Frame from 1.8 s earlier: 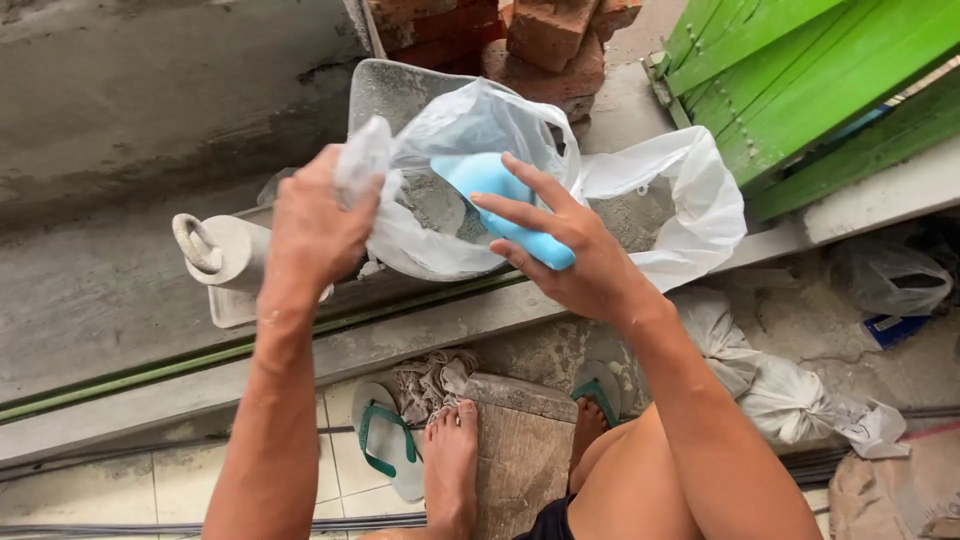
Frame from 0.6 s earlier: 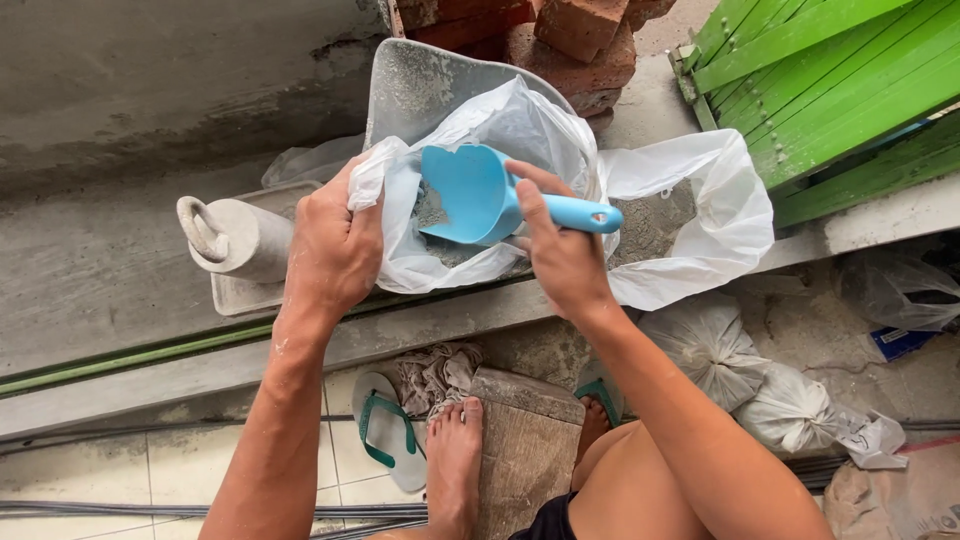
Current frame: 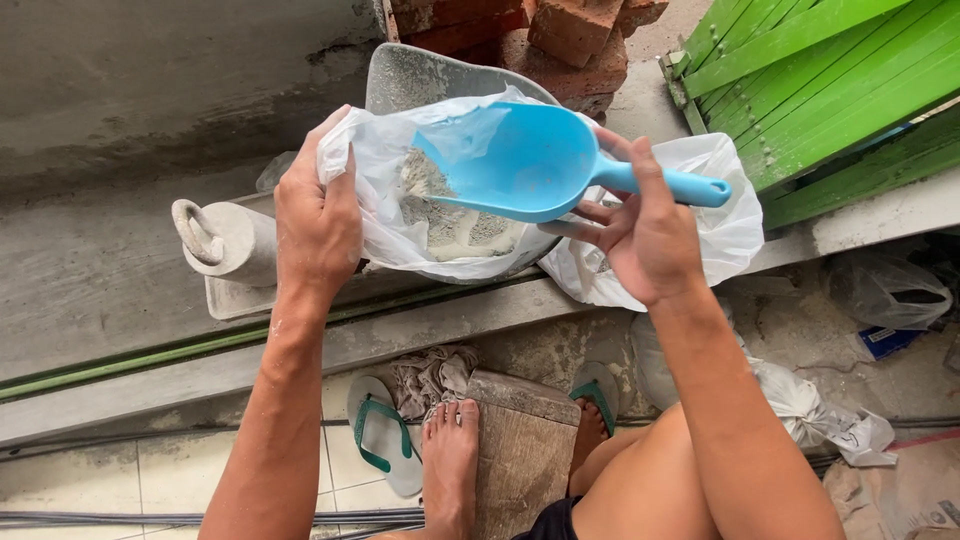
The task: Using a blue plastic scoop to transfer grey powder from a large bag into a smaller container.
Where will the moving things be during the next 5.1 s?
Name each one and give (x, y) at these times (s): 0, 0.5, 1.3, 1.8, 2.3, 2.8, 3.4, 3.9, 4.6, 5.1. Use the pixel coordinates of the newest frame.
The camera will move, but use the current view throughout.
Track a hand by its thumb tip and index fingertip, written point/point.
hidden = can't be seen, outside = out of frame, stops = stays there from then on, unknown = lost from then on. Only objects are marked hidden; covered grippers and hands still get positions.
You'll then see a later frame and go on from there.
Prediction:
blue plastic scoop: (543, 162) (690, 167) (684, 230) (672, 220) (679, 226) (670, 233) (636, 235) (655, 246) (716, 251) (792, 220)
small white plastic bag of powder: (682, 222) (682, 222) (682, 222) (647, 214) (652, 211) (652, 213) (638, 206) (645, 215) (642, 237) (671, 241)
left hand: (341, 139)/(352, 102) (354, 138)/(333, 103) (621, 336)/(595, 286) (614, 259)/(593, 251) (598, 269)/(582, 282) (599, 264)/(595, 275) (585, 251)/(586, 256) (588, 244)/(584, 246) (593, 247)/(592, 250) (611, 223)/(649, 241)
right hand: (646, 143)/(593, 132) (851, 174)/(775, 154) (673, 242)/(686, 204) (674, 214)/(680, 204) (723, 244)/(727, 229) (688, 237)/(700, 246) (649, 249)/(655, 254) (684, 259)/(686, 271) (771, 283)/(762, 287) (875, 284)/(865, 275)

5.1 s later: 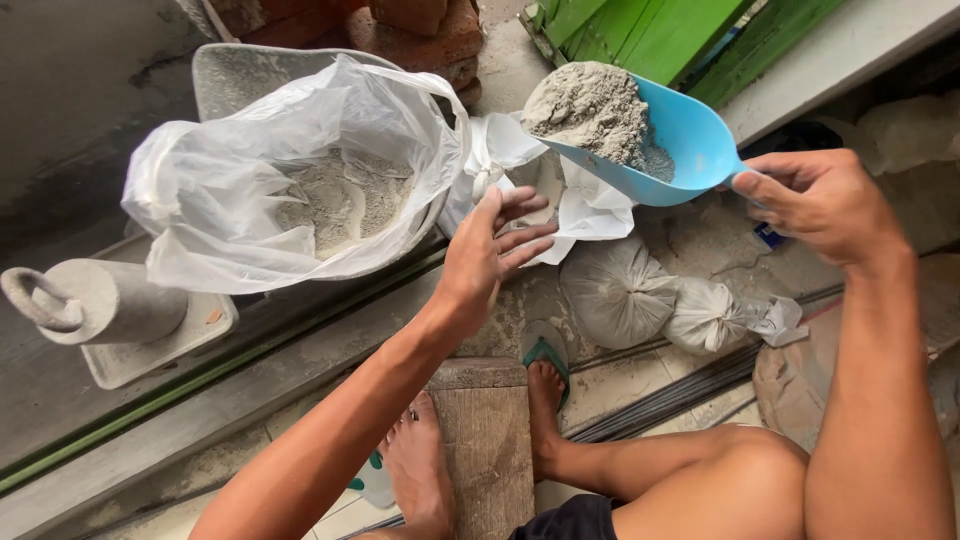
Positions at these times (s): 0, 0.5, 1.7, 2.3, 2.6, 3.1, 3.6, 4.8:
blue plastic scoop: (660, 143) (535, 148) (375, 186) (392, 218) (395, 221) (394, 172) (371, 187) (622, 153)
large white plastic bag of powder: (307, 183) (307, 183) (294, 213) (296, 162) (314, 186) (326, 185) (300, 181) (308, 172)
left hand: (489, 184)/(536, 192) (266, 173)/(342, 126) (301, 23)/(324, 68) (435, 95)/(436, 103) (452, 36)/(449, 60) (325, 148)/(229, 38) (203, 152)/(201, 118) (542, 261)/(522, 189)
right hand: (738, 182)/(731, 177) (650, 165)/(628, 148) (364, 220)/(363, 173) (365, 251)/(346, 186) (374, 234)/(357, 206) (393, 212)/(350, 171) (390, 221)/(357, 185) (660, 145)/(662, 116)

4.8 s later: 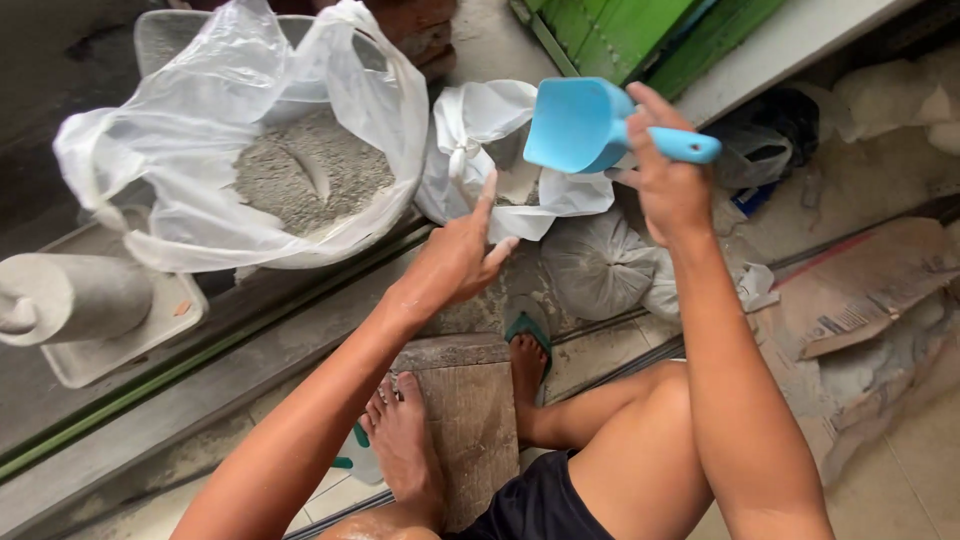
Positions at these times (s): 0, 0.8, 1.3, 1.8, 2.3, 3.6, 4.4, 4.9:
blue plastic scoop: (593, 129) (535, 138) (543, 169) (534, 164) (542, 165) (664, 101) (430, 128) (328, 160)
small white plastic bag of powder: (507, 165) (488, 131) (490, 140) (494, 139) (498, 151) (517, 161) stops
left hand: (514, 243)/(492, 169) (484, 251)/(459, 198) (487, 253)/(464, 198) (496, 246)/(471, 189) (493, 236)/(469, 189) (457, 93)/(482, 85) (62, 148)/(87, 73) (121, 169)/(5, 137)
right hand: (630, 121)/(632, 90) (527, 157)/(525, 153) (566, 161)/(557, 165) (567, 153)/(555, 160) (597, 150)/(583, 166) (821, 119)/(778, 143) (630, 92)/(568, 146) (354, 172)/(351, 193)

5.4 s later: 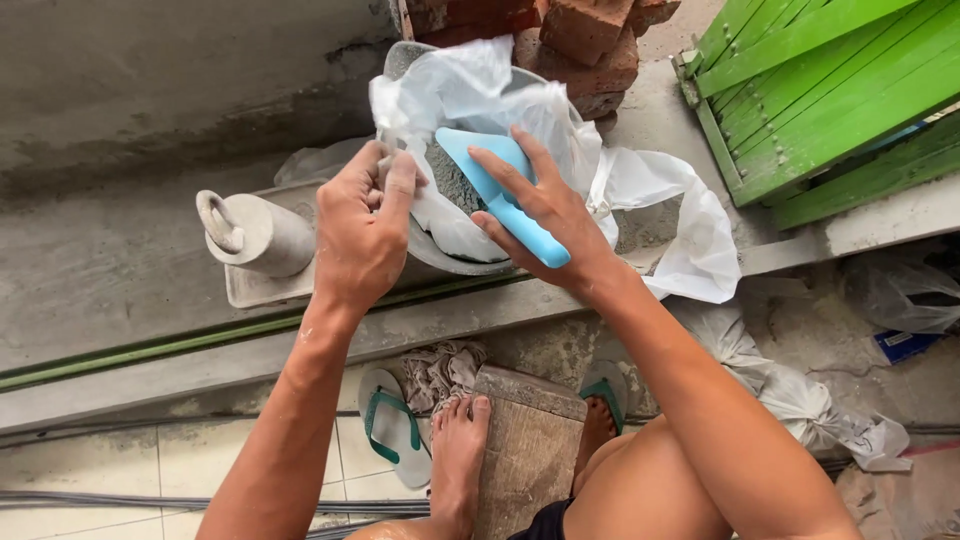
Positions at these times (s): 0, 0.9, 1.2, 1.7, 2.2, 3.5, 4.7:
blue plastic scoop: (498, 183) (523, 173) (518, 187) (546, 186) (559, 184) (492, 220) (479, 209)
large white plastic bag of powder: (465, 158) (475, 168) (484, 169) (492, 174) (479, 162) (479, 151) (478, 185)
left hand: (406, 155)/(422, 184) (414, 138)/(429, 144) (431, 147)/(436, 145) (462, 167)/(475, 170) (424, 121)/(442, 136) (445, 259)/(450, 246) (384, 169)/(375, 208)
right hand: (478, 215)/(472, 152) (500, 202)/(486, 146) (493, 214)/(482, 159) (518, 210)/(514, 153) (545, 203)/(552, 139) (477, 243)/(469, 178) (485, 260)/(470, 163)

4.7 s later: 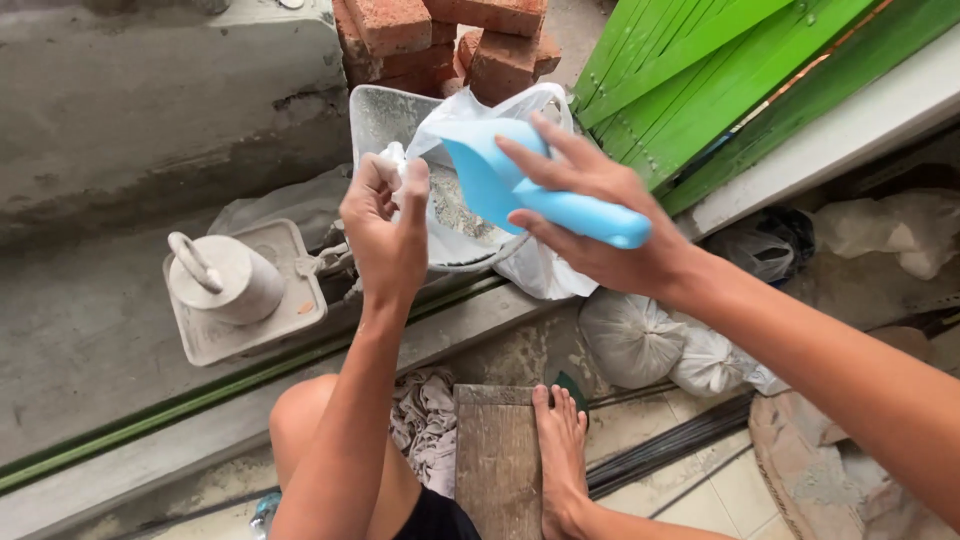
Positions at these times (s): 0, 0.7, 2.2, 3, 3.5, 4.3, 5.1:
blue plastic scoop: (513, 175) (610, 109) (621, 211) (604, 242) (648, 236) (661, 107) (594, 141)
left hand: (416, 163)/(404, 200) (454, 175)/(444, 194) (581, 277)/(573, 221) (593, 279)/(599, 238) (568, 209)/(572, 179) (435, 148)/(420, 129) (417, 226)/(389, 179)
right hand: (519, 218)/(506, 139) (719, 122)/(706, 80) (606, 224)/(607, 209) (630, 242)/(629, 236) (713, 245)/(698, 233) (769, 102)/(716, 89) (686, 93)/(641, 91)

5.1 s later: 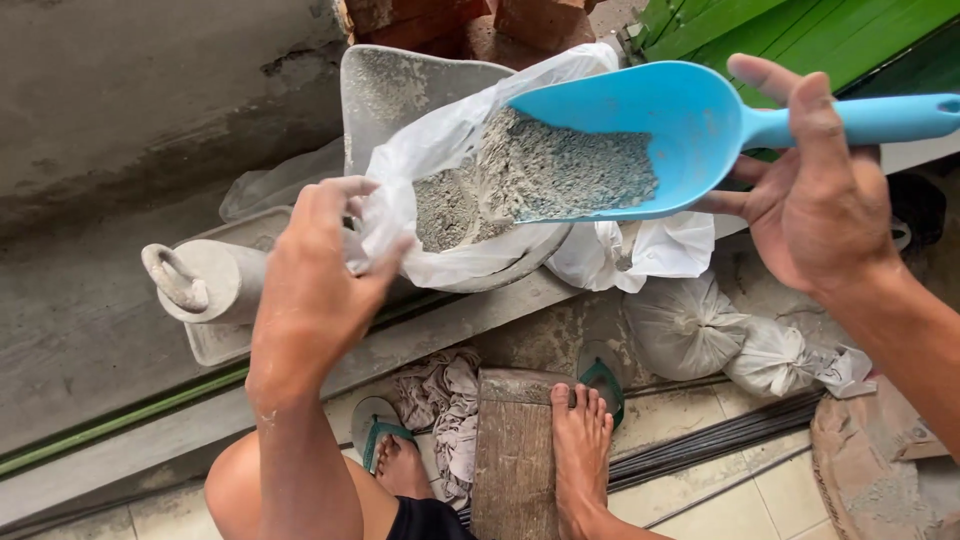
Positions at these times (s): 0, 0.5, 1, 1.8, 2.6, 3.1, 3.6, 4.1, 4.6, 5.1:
blue plastic scoop: (653, 141) (532, 160) (480, 169) (485, 145) (521, 140) (490, 184) (522, 152) (581, 137) (771, 177) (657, 198)
large white plastic bag of powder: (458, 187) (470, 181) (459, 156) (450, 186) (448, 209) (452, 188) stops
left hand: (412, 251)/(377, 191) (373, 195)/(397, 157) (452, 252)/(434, 222) (484, 277)/(442, 186) (378, 203)/(362, 209) (335, 131)/(352, 164) (352, 134)/(360, 131) (349, 135)/(335, 115) (640, 315)/(637, 240) (632, 263)/(632, 217)
right hand: (811, 88)/(734, 61) (558, 145)/(541, 98) (460, 195)/(430, 133) (488, 194)/(443, 160) (515, 185)/(481, 128) (516, 207)/(448, 204) (522, 203)/(477, 149) (618, 154)/(608, 59) (832, 194)/(829, 166) (646, 211)/(656, 174)

